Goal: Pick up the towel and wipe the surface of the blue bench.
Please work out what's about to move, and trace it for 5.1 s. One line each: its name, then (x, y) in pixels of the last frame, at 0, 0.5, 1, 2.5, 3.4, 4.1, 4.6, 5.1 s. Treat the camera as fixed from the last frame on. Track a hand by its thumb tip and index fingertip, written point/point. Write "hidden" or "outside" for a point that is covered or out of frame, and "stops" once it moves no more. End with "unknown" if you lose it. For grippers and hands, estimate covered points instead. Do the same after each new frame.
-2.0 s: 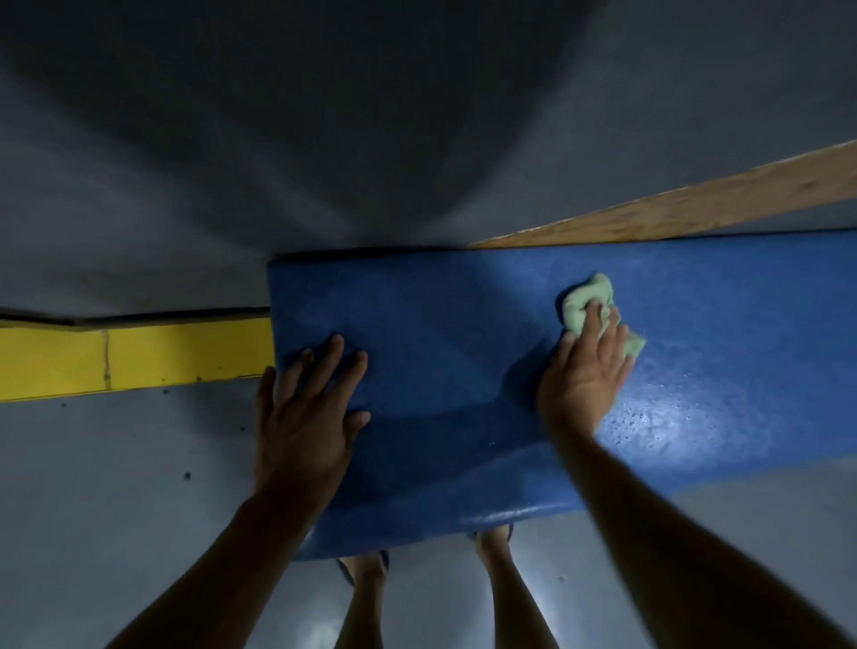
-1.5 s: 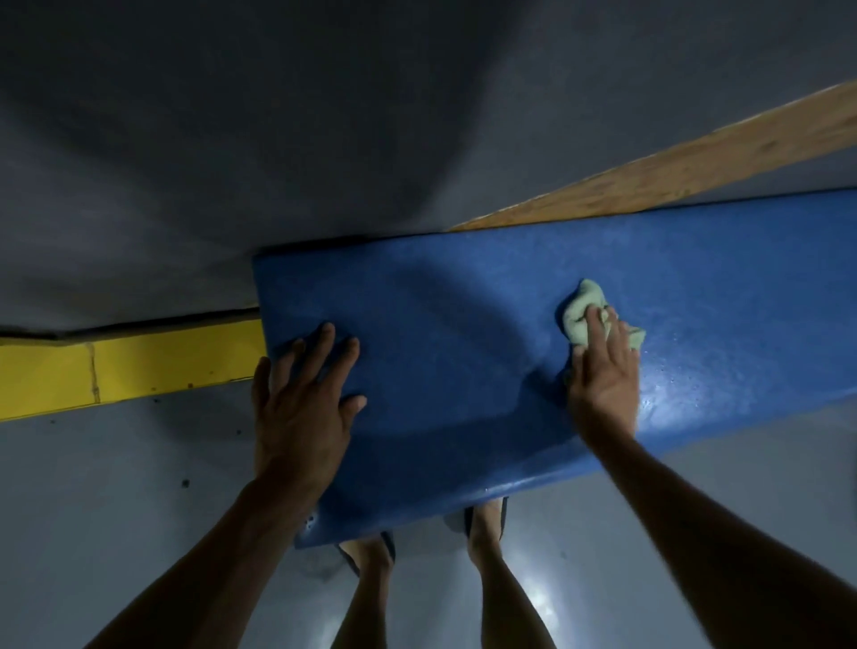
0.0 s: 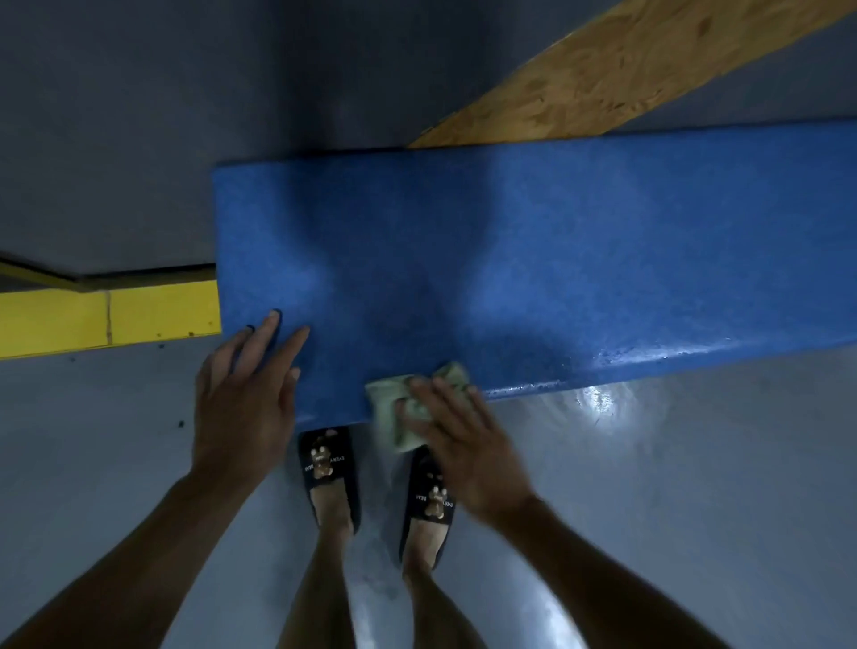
light green towel: (408, 404) (383, 386) (425, 337) (306, 297) (264, 193) (236, 191) (225, 178) (214, 237)
left hand: (289, 367)/(293, 330) (235, 389)/(236, 351) (200, 396)/(204, 355) (234, 330)/(231, 262) (240, 340)/(235, 266) (240, 337)/(232, 265) (241, 335)/(231, 265) (217, 357)/(212, 302)
right hand: (447, 447)/(409, 402) (386, 427)/(370, 372) (399, 360)/(420, 323) (315, 326)/(299, 281) (247, 229)/(260, 193) (241, 222)/(220, 191) (223, 193)/(216, 175) (224, 255)/(207, 250)

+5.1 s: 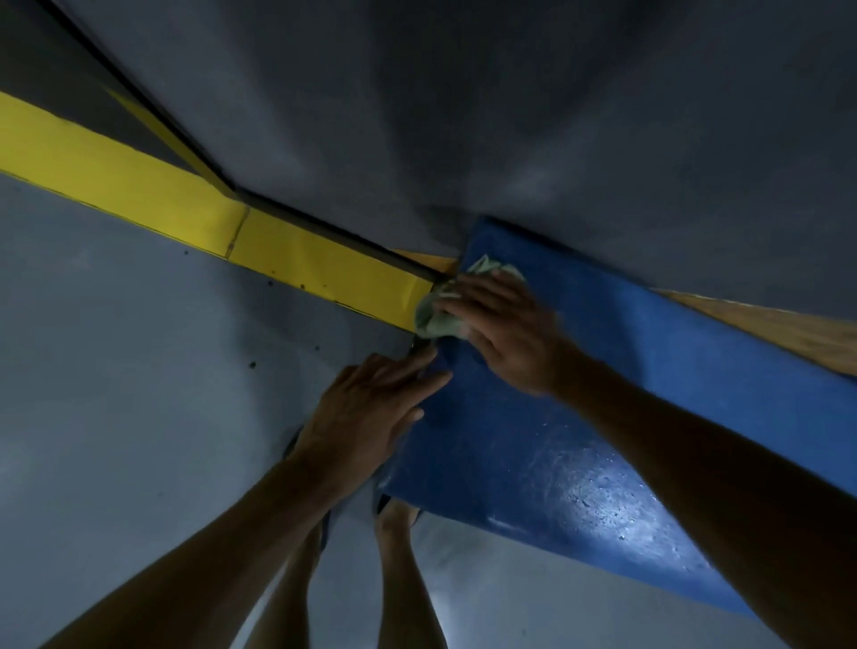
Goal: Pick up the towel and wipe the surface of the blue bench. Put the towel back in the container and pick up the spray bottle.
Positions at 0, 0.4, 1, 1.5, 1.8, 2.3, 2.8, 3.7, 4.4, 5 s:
light green towel: (462, 297) (431, 367) (376, 489) (375, 462) (485, 492) (496, 471) (816, 599) hidden hidden hidden
left hand: (413, 417)/(441, 369) (366, 421)/(390, 411) (334, 424)/(355, 422) (339, 419)/(356, 420) (366, 426)/(383, 427) (410, 432)/(421, 438) (595, 511)/(598, 518) outside unknown
right hand: (467, 323)/(445, 300) (425, 393)/(402, 381) (396, 517)/(362, 491) (397, 483)/(363, 457) (491, 505)/(475, 458) (432, 485)/(455, 433) (682, 562)/(718, 521) outside unknown

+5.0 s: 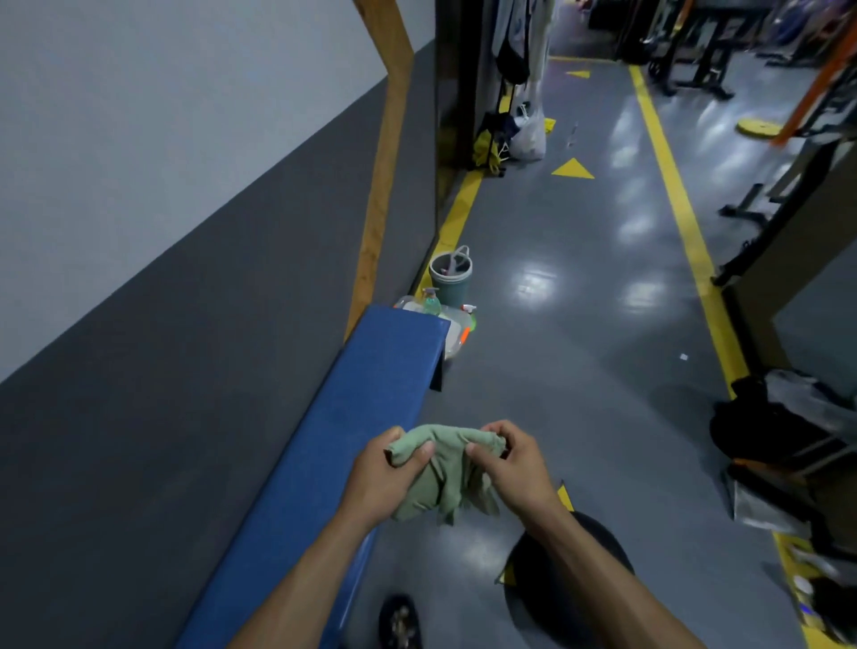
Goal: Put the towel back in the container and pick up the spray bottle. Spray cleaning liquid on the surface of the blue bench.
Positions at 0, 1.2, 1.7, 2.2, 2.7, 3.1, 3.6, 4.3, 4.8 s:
light green towel: (445, 468) (486, 264) (476, 267) (461, 299) (445, 312) stops
clear teal spray bottle with grey head: (431, 304) (431, 304) (431, 304) (431, 304) (431, 304) (429, 300) (438, 277) (445, 265) (455, 254)
left hand: (430, 442)/(399, 465) (459, 243)/(465, 251) (424, 268)/(433, 267) (431, 284)/(435, 283) (440, 292)/(445, 290) (438, 292)/(441, 291) (431, 266)/(428, 268) (433, 249)/(432, 258) (436, 249)/(445, 255)
right hand: (467, 450)/(478, 451) (491, 242)/(492, 235) (476, 246)/(473, 242) (460, 281)/(459, 277) (447, 292)/(444, 289) (429, 293)/(429, 294) (436, 274)/(434, 275) (441, 274)/(437, 271) (449, 263)/(446, 263)

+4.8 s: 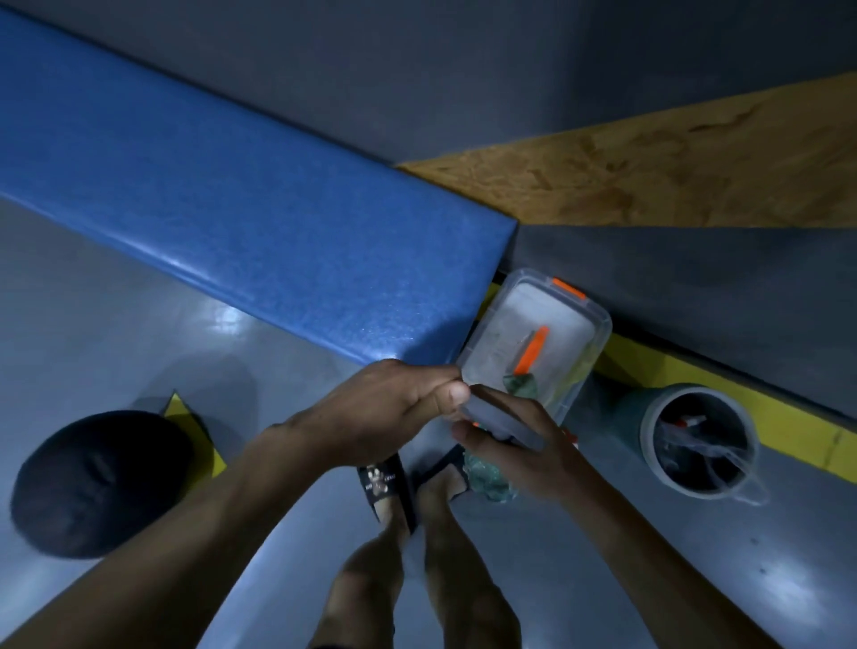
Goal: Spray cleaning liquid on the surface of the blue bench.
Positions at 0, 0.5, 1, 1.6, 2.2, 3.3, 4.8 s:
clear teal spray bottle with grey head: (493, 458) (492, 485) (489, 499) (539, 380) (488, 326) (382, 318) (290, 320)
left hand: (468, 383)/(442, 414) (339, 437)/(353, 463) (280, 445)/(299, 475) (317, 381)/(336, 417) (255, 344)/(291, 378) (99, 304)/(120, 320) (67, 224)/(116, 251)
right hand: (457, 425)/(448, 413) (453, 447)/(444, 438) (454, 447)/(456, 433) (515, 314)/(519, 326) (437, 251)/(443, 244) (328, 237)/(346, 229) (219, 260)/(244, 276)

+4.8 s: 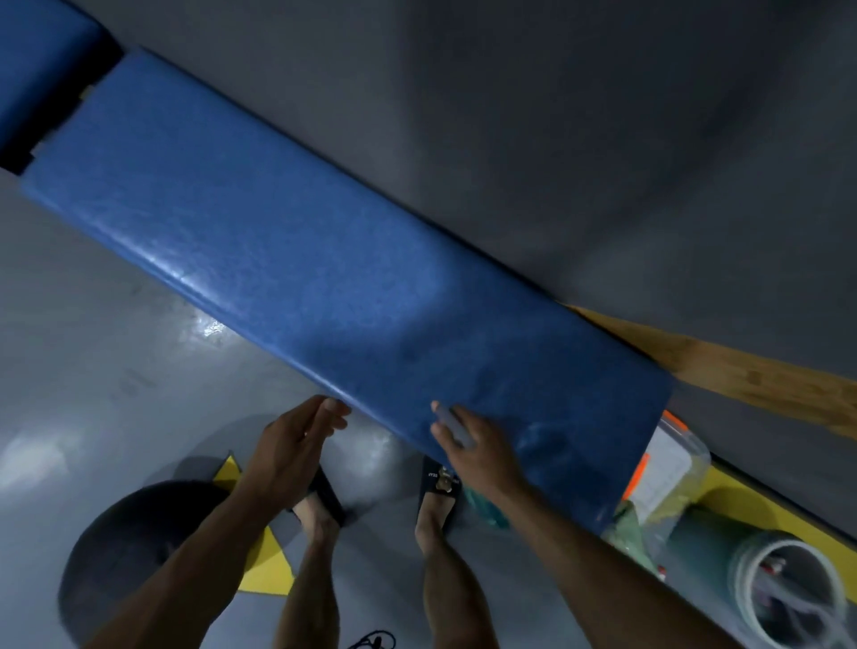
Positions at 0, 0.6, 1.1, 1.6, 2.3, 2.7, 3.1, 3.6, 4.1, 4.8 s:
clear teal spray bottle with grey head: (478, 479) (478, 375) (322, 488) (391, 340) (312, 370) (369, 265) (241, 363) (279, 239) (112, 317) (141, 197)
left hand: (327, 402)/(347, 415) (226, 374)/(258, 391) (124, 347)/(166, 367) (121, 324)/(165, 348) (122, 256)/(161, 290) (114, 247)/(155, 269) (71, 240)/(112, 271) (19, 220)/(61, 251) outside/(9, 234) outside
right hand: (434, 421)/(442, 430) (448, 297)/(454, 299) (289, 408)/(311, 418) (371, 265)/(391, 266) (282, 311)/(298, 316) (334, 199)/(355, 213) (208, 318)/(219, 317) (275, 173)/(278, 166) (99, 265)/(124, 272) (141, 151)/(132, 138)

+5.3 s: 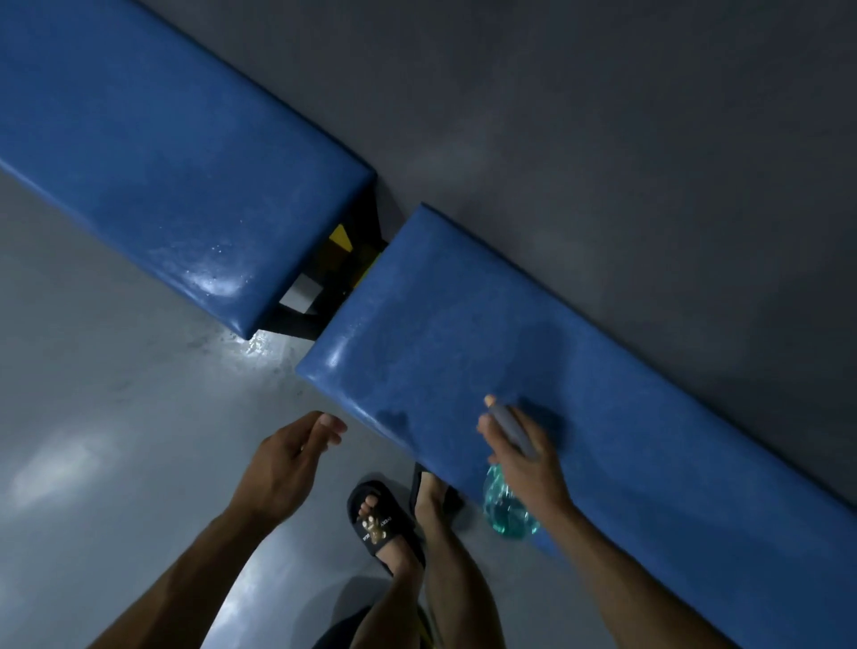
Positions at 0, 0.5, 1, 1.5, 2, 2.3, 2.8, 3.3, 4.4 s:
clear teal spray bottle with grey head: (510, 486) (521, 363) (417, 494) (275, 425) (296, 352) (320, 283) (267, 233) (186, 290) (15, 210)
left hand: (324, 412)/(344, 433) (320, 391)/(345, 408) (237, 398)/(266, 410) (72, 396)/(126, 416) outside/(57, 376) (2, 305)/(65, 327) (28, 216)/(85, 255) outside/(39, 237) outside
right hand: (479, 421)/(479, 403) (487, 289)/(488, 300) (366, 432)/(371, 419) (233, 361)/(243, 367) (254, 273)/(269, 273) (288, 197)/(301, 193) (230, 161)/(246, 166) (152, 229)/(167, 229) (25, 146)/(10, 137)

